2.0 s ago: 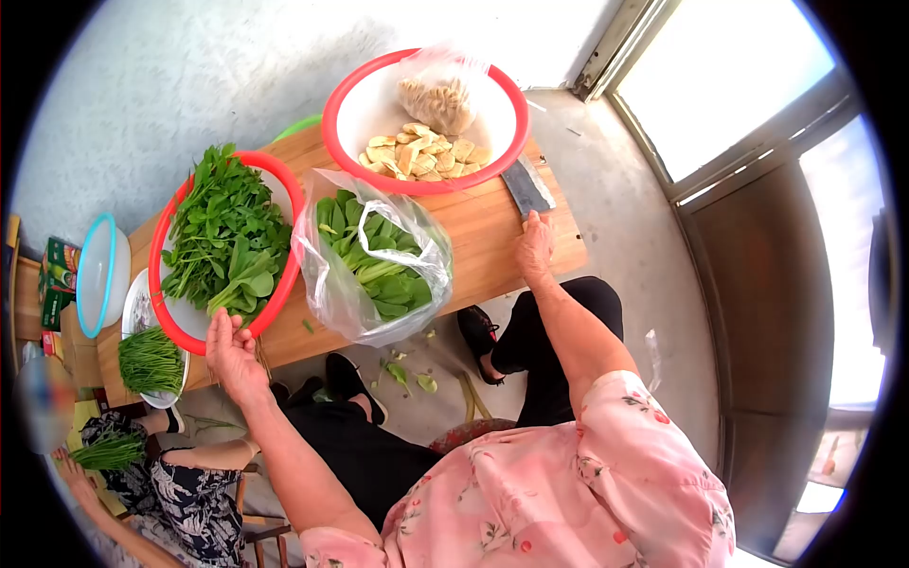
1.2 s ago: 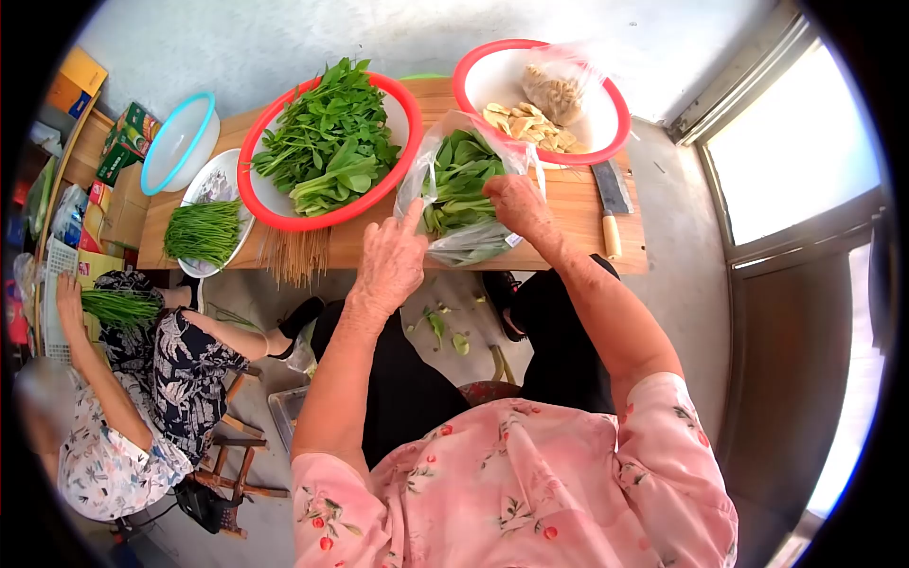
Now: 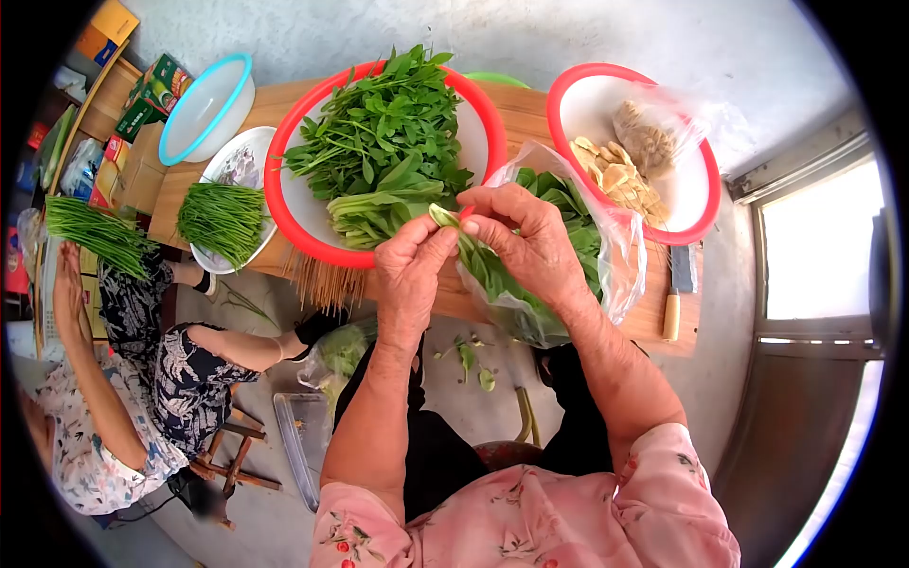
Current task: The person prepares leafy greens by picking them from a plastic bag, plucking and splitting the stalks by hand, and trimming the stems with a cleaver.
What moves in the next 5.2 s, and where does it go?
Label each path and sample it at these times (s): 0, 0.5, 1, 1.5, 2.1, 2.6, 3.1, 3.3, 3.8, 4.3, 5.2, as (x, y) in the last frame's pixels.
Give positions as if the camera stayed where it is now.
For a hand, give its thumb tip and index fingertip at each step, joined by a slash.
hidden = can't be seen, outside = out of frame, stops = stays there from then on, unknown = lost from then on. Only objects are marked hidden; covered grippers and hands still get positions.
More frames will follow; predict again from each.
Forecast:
bunch of loose bok choy stalks: (480, 251) (463, 254) (419, 220) (452, 263) (458, 252) (488, 268) (460, 234) (469, 240) (464, 232) (494, 260) (471, 244)
left hand: (452, 228)/(459, 220) (439, 218)/(440, 209) (427, 218)/(432, 218) (450, 216)/(450, 217) (446, 202)/(463, 201) (494, 276)/(492, 257) (483, 244)/(477, 235) (488, 244)/(484, 235) (492, 219)/(493, 196) (492, 271)/(488, 255) (470, 217)/(471, 206)
right hand: (469, 225)/(471, 204) (467, 225)/(462, 222) (496, 200)/(492, 188) (464, 226)/(461, 214) (475, 203)/(467, 201) (548, 217)/(537, 211) (564, 198)/(553, 198) (557, 218)/(551, 217) (520, 210)/(514, 191) (524, 250)/(523, 252) (491, 216)/(475, 191)

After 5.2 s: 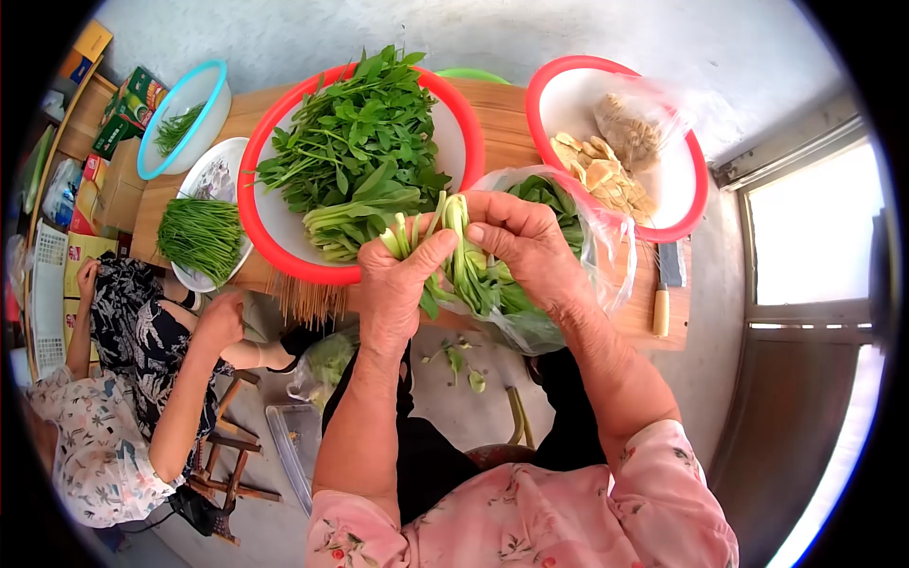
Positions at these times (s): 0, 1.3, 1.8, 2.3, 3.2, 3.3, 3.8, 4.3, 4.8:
bunch of loose bok choy stalks: (447, 260) (428, 288) (417, 284) (402, 273) (402, 296) (400, 285) (432, 271) (429, 280) (435, 264)
left hand: (445, 233)/(447, 220) (418, 231)/(431, 232) (418, 235)/(432, 233) (397, 227)/(418, 228) (426, 263)/(433, 269) (421, 247)/(432, 252) (445, 238)/(438, 228) (433, 245)/(436, 235) (422, 222)/(419, 204)
right hand: (468, 230)/(450, 204) (440, 230)/(444, 230) (443, 230)/(449, 242) (471, 419)/(452, 386) (497, 216)/(477, 198) (491, 213)/(477, 195) (457, 238)/(449, 222) (491, 199)/(485, 199) (447, 220)/(439, 206)

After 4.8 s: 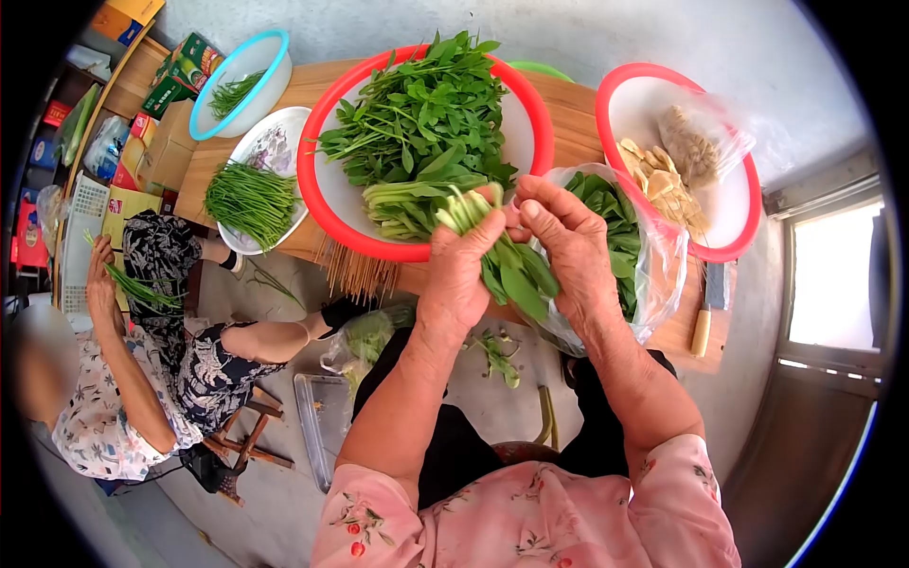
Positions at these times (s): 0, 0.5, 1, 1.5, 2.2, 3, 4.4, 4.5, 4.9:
clear plastic bag of greens: (604, 256) (604, 256) (604, 256) (604, 256) (633, 258) (616, 253) stops
bunch of loose bok choy stalks: (497, 253) (423, 205) (432, 190) stops
head of bok choy: hidden hidden hidden hidden hidden (630, 188) (487, 310) (475, 308) (488, 274)
left hand: (494, 209)/(491, 191) (356, 187)/(376, 179) (423, 228)/(416, 224) (447, 229)/(428, 235) (526, 229)/(521, 215) (545, 231)/(545, 210) (501, 242)/(518, 240) (492, 242)/(511, 242) (500, 240)/(484, 208)
right hand: (519, 210)/(512, 195) (583, 179)/(570, 172) (598, 173)/(587, 168) (604, 216)/(597, 212) (568, 266)/(567, 265) (637, 192)/(646, 162) (540, 247)/(532, 235) (545, 242)/(544, 240) (520, 268)/(521, 258)

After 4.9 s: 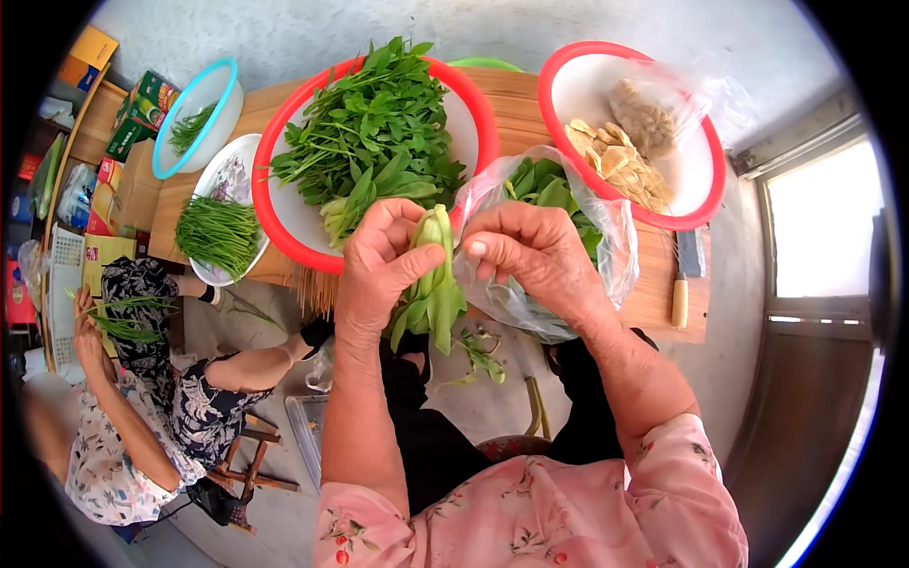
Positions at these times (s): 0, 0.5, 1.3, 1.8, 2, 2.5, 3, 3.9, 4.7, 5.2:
head of bok choy: (432, 277) (447, 274) (463, 269) (439, 288) (462, 270) (443, 272) (442, 268) (435, 285) (465, 277) (471, 278)
left hand: (437, 241)/(421, 212) (454, 257)/(452, 231) (463, 255)/(454, 223) (434, 231)/(450, 209) (448, 221)/(453, 196) (438, 229)/(451, 228) (420, 210)/(439, 209) (429, 218)/(446, 222) (462, 246)/(456, 225) (436, 226)/(458, 217)
right hand: (460, 266)/(463, 256) (482, 224)/(475, 232) (471, 235)/(465, 233) (486, 212)/(472, 223) (470, 220)/(463, 215) (477, 230)/(472, 235) (481, 210)/(476, 217) (494, 225)/(477, 226) (474, 240)/(473, 239) (472, 226)/(463, 238)

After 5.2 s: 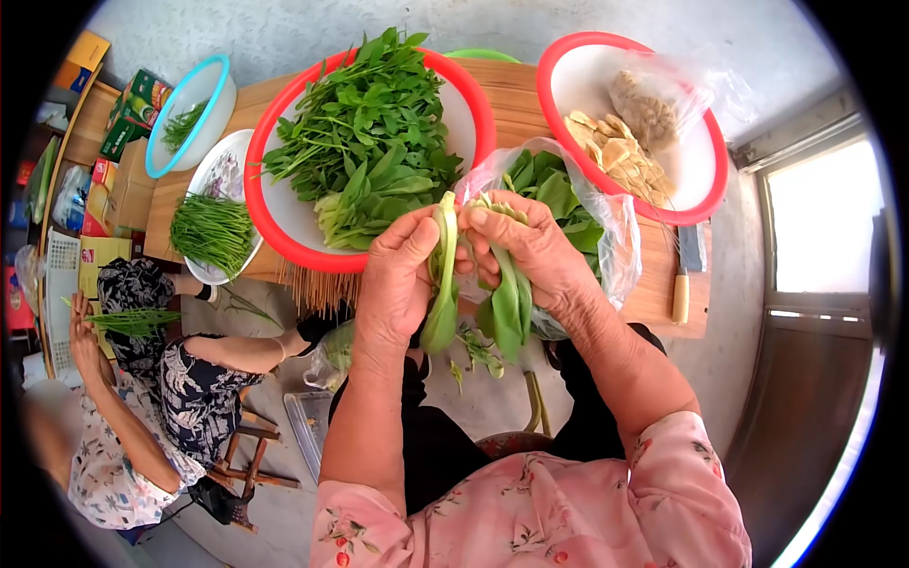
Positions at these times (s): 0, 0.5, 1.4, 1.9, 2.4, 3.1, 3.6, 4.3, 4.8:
head of bok choy: (469, 277) (472, 277) (478, 270) (498, 267) (474, 266) (473, 255) (463, 281) (454, 427) (482, 465)
left hand: (431, 222)/(454, 212) (447, 233)/(451, 221) (447, 234)/(445, 223) (452, 260)/(454, 277) (457, 238)/(459, 228) (465, 224)/(459, 194) (453, 237)/(458, 200) (416, 389)/(448, 361) (493, 445)/(492, 436)
right hand: (469, 223)/(460, 235) (466, 245)/(468, 235) (457, 247)/(464, 232) (483, 246)/(482, 234) (469, 231)/(461, 207) (458, 226)/(477, 183) (453, 260)/(472, 199) (695, 282)/(703, 276) (689, 289)/(703, 268)

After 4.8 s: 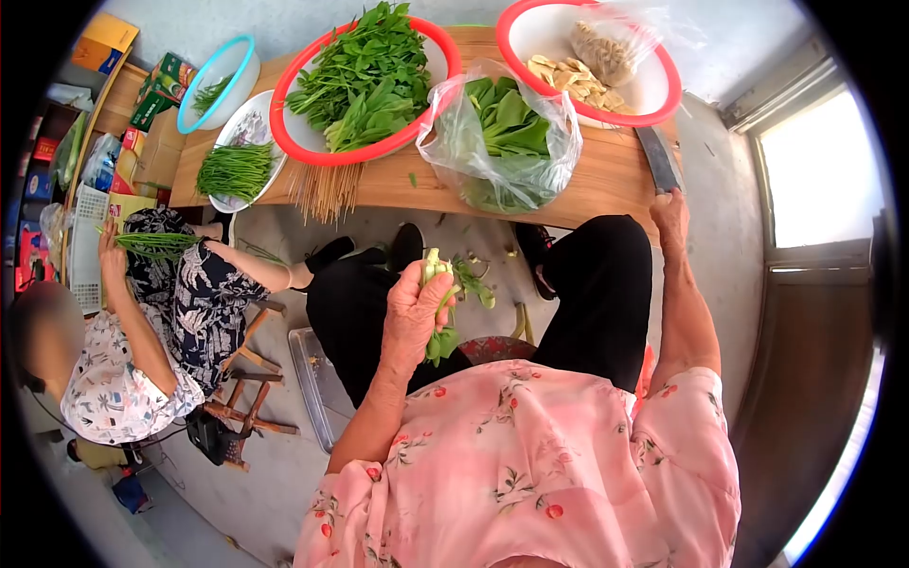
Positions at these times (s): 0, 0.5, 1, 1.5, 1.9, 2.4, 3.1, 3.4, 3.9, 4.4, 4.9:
cleaver with wooden handle: (660, 168) (765, 175) (428, 352) (435, 356) (477, 287) (671, 198) (653, 177) (640, 173) (627, 184) stops
head of bok choy: (439, 304) (442, 308) (457, 290) (473, 301) (464, 337) (449, 328) (455, 310) (458, 297) stops
left hand: (447, 275)/(449, 276) (460, 290)/(455, 290) (458, 317)/(459, 321) (465, 328)/(467, 333) (475, 324)/(478, 328) (449, 296)/(453, 294) (446, 276)/(453, 267) (422, 259)/(456, 255) (454, 277)/(449, 251) (465, 290)/(456, 253) (458, 295)/(449, 259)
right hand: (660, 201)/(673, 182) (704, 228)/(707, 228) (510, 347)/(495, 309) (508, 352)/(496, 316) (526, 319)/(523, 295) (621, 256)/(656, 225) (626, 205)/(636, 189) (614, 194)/(629, 183) (460, 297)/(465, 277) (468, 296)/(468, 288) (479, 287)/(475, 295)

